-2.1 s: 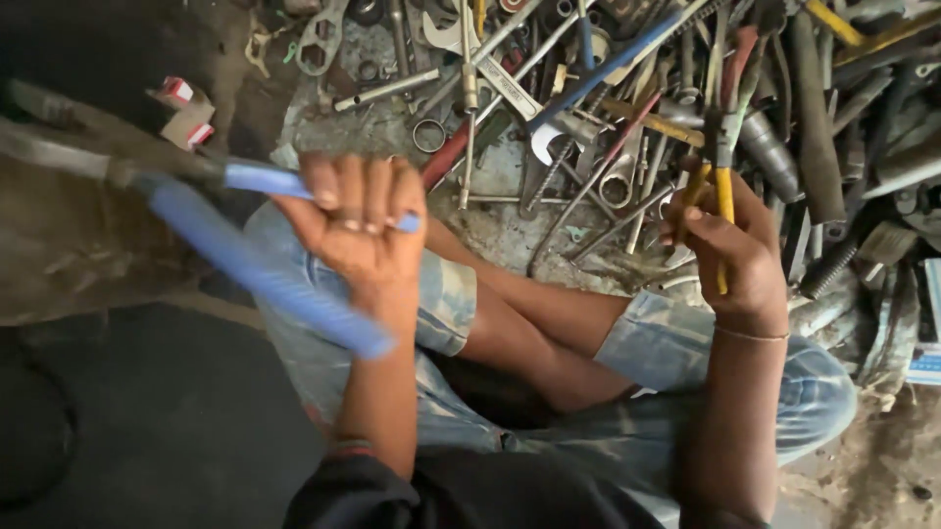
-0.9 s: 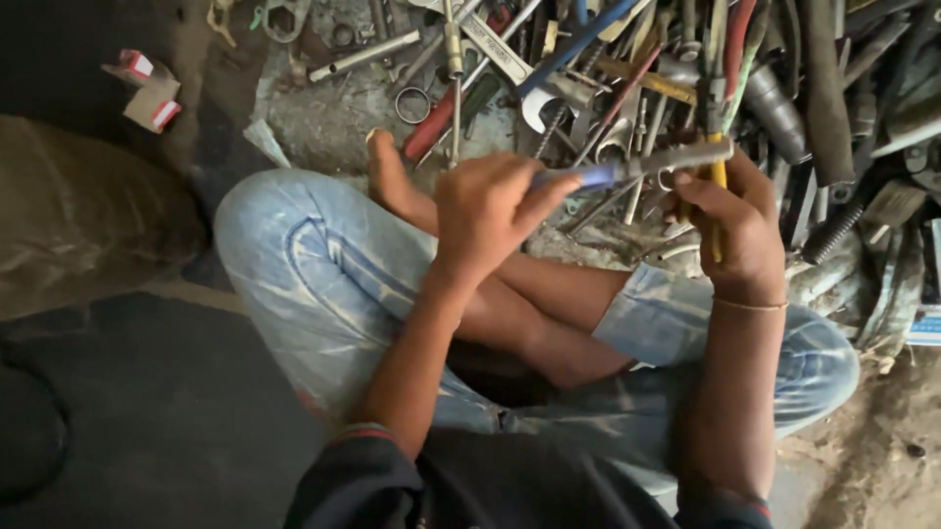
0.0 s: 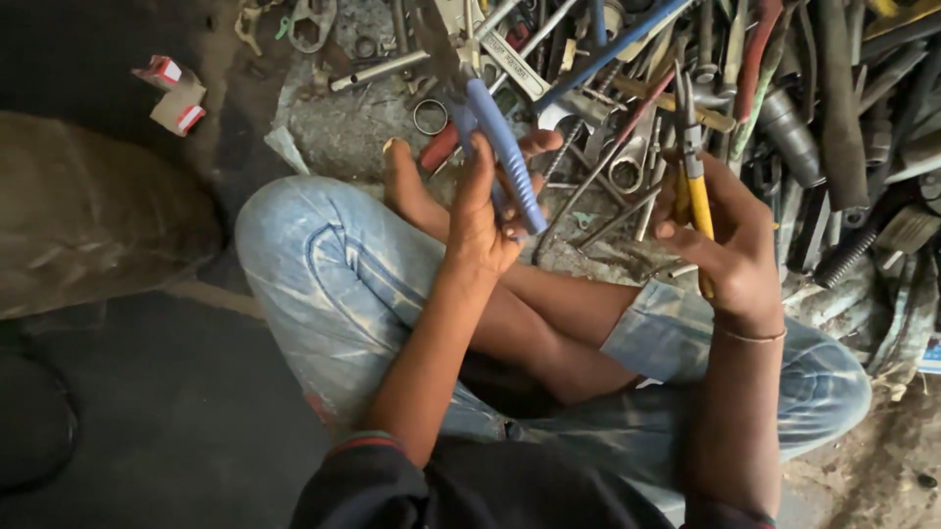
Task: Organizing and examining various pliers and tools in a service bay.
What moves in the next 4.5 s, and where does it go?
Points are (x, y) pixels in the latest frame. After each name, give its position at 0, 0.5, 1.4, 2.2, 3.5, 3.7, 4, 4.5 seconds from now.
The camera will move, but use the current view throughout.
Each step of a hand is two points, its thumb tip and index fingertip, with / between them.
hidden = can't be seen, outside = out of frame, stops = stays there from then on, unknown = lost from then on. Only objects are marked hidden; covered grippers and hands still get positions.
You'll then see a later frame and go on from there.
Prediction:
blue-handled pliers: (473, 106) (553, 103) (564, 124) (586, 155) (653, 115) (723, 106) (749, 95) (644, 90)
yellow-handled circlip pliers: (694, 176) (638, 229) (651, 225) (678, 242) (653, 230) (661, 221) (709, 205) (694, 178)
left hand: (468, 140)/(516, 135) (547, 171)/(553, 165) (556, 196)/(558, 191) (559, 210)/(567, 161) (521, 167)/(508, 123) (517, 168)/(498, 120) (504, 159)/(483, 109) (519, 152)/(511, 126)
right hand: (661, 234)/(668, 162) (689, 288)/(585, 236) (703, 283)/(616, 220) (767, 293)/(644, 232) (660, 265)/(641, 186) (636, 254)/(702, 168) (670, 215)/(715, 158) (665, 181)/(657, 146)

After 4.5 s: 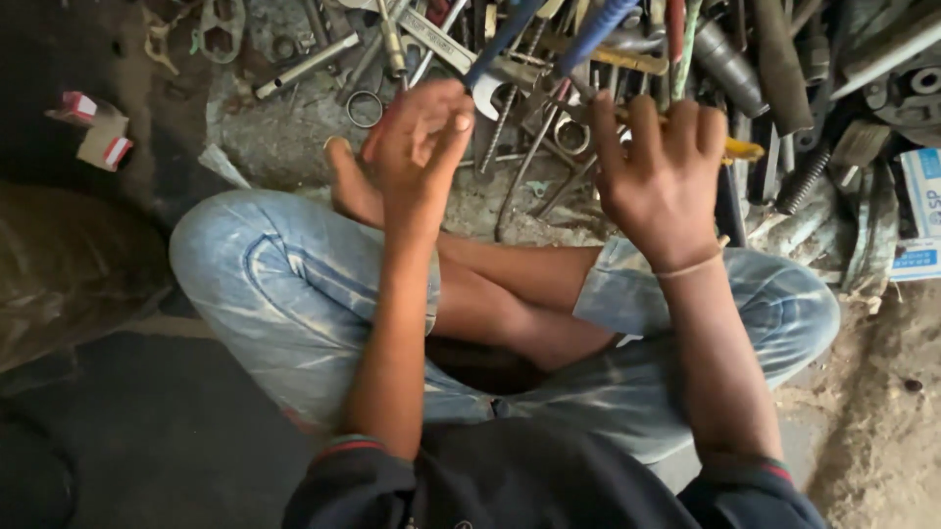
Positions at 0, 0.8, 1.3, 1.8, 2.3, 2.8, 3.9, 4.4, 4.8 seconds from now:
blue-handled pliers: (591, 37) (576, 47) (576, 75) (598, 81) (590, 93) (590, 92) (925, 420) (928, 430) (919, 436)
yellow-handled circlip pliers: (654, 129) (621, 189) (570, 169) (590, 189) (587, 194) (587, 193) (793, 432) (793, 437) (796, 445)
left hand: (466, 122)/(456, 94) (581, 131)/(589, 147) (571, 141)/(582, 155) (581, 149)/(599, 159) (585, 154)/(602, 164) (584, 139)/(533, 71) (377, 179)/(329, 121) unknown
right hand: (625, 135)/(611, 98) (564, 172)/(573, 152) (574, 202)/(591, 155) (612, 199)/(563, 169) (565, 251)/(556, 210) (577, 249)/(568, 215) (791, 454)/(773, 426) (782, 456)/(766, 432) (768, 459)/(769, 439)

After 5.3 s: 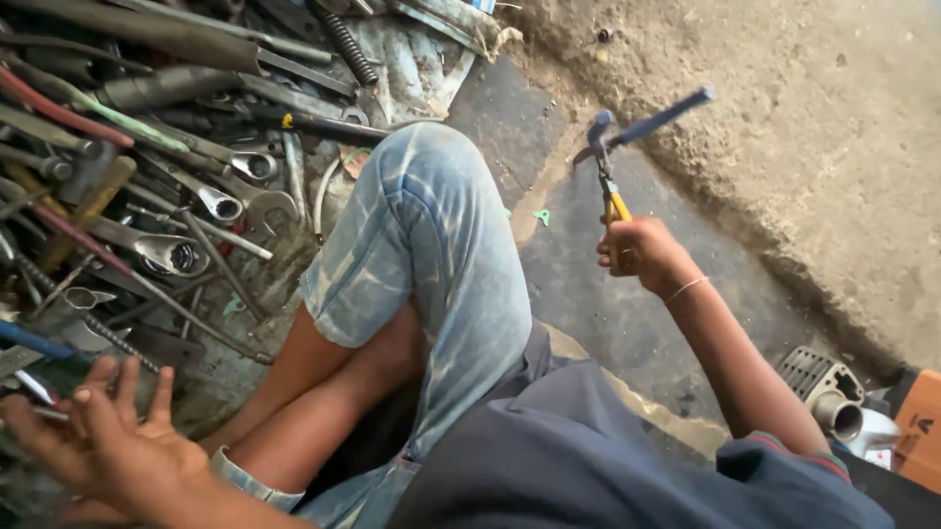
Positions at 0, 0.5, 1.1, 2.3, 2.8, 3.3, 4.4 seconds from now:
blue-handled pliers: (625, 129) (615, 116) (639, 103) (531, 76) stops
yellow-handled circlip pliers: (612, 203) (609, 195) (618, 179) (662, 121) (589, 141) (598, 125) (597, 110)
left hand: (96, 400)/(2, 404) (92, 393)/(1, 402) (81, 393)/(2, 399) (96, 419)/(37, 422) (59, 430)/outside (61, 408)/outside (72, 399)/(4, 408)
right hand: (613, 233)/(602, 219) (603, 227)/(595, 216) (607, 217)/(598, 195) (626, 177)/(626, 136) (582, 181)/(593, 152) (598, 165)/(622, 110) (607, 150)/(633, 116)

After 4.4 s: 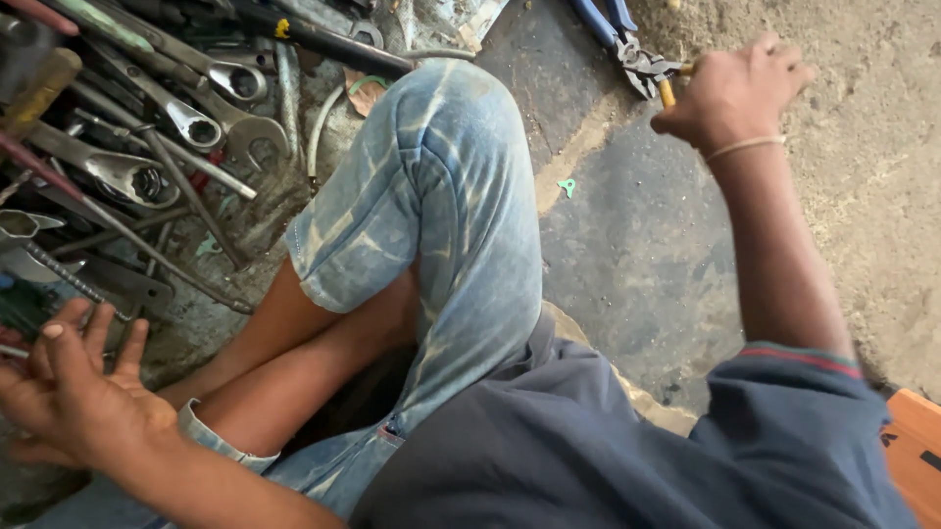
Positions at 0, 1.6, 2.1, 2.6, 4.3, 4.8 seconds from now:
blue-handled pliers: (620, 37) (896, 287) (804, 329) (686, 383) outside hidden
yellow-handled circlip pliers: (665, 76) (707, 340) (700, 376) (690, 428) (501, 366) (497, 364)
right hand: (667, 125)/(703, 89) (685, 385)/(720, 336) (765, 484)/(744, 389) (729, 504)/(683, 402) (539, 412)/(503, 331) (540, 404)/(503, 329)

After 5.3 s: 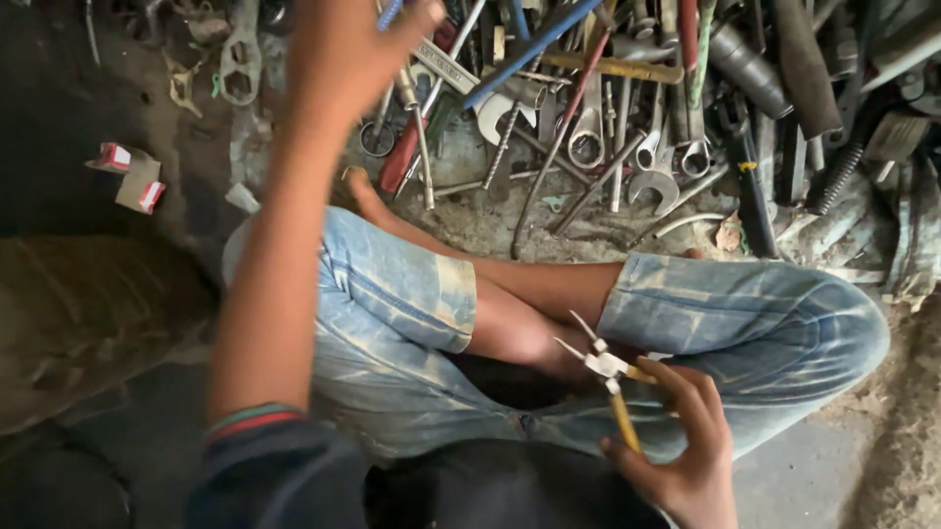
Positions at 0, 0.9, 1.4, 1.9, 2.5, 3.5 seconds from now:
yellow-handled circlip pliers: (617, 376) (623, 268) (613, 174) (656, 168) (590, 138) (587, 173)
right hand: (612, 441)/(650, 362) (748, 326)/(556, 228) (679, 227)/(620, 231) (702, 225)/(680, 233) (612, 180)/(588, 161) (613, 213)/(587, 184)

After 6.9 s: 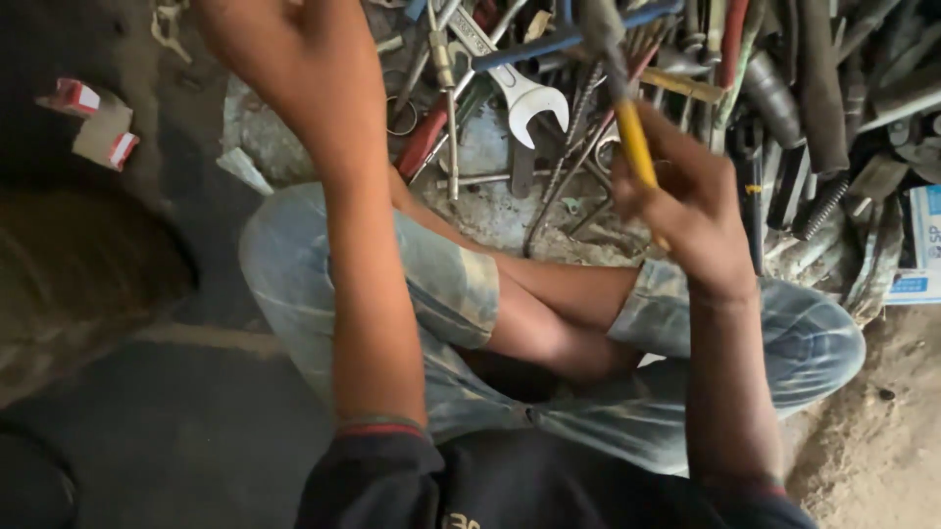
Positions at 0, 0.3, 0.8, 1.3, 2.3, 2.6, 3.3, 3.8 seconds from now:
yellow-handled circlip pliers: (629, 125) (597, 48) (820, 135) (787, 182) (766, 191) (783, 166) (694, 189) (663, 207)
blue hacksaw frame: (573, 37) (574, 36) (546, 4) stops
right hand: (640, 188)/(622, 118) (590, 131)/(636, 36) (904, 235)/(805, 140) (903, 316)/(753, 158) (819, 208)/(728, 175) (841, 224)/(751, 156) (679, 259)/(731, 185) (667, 250)/(685, 185)

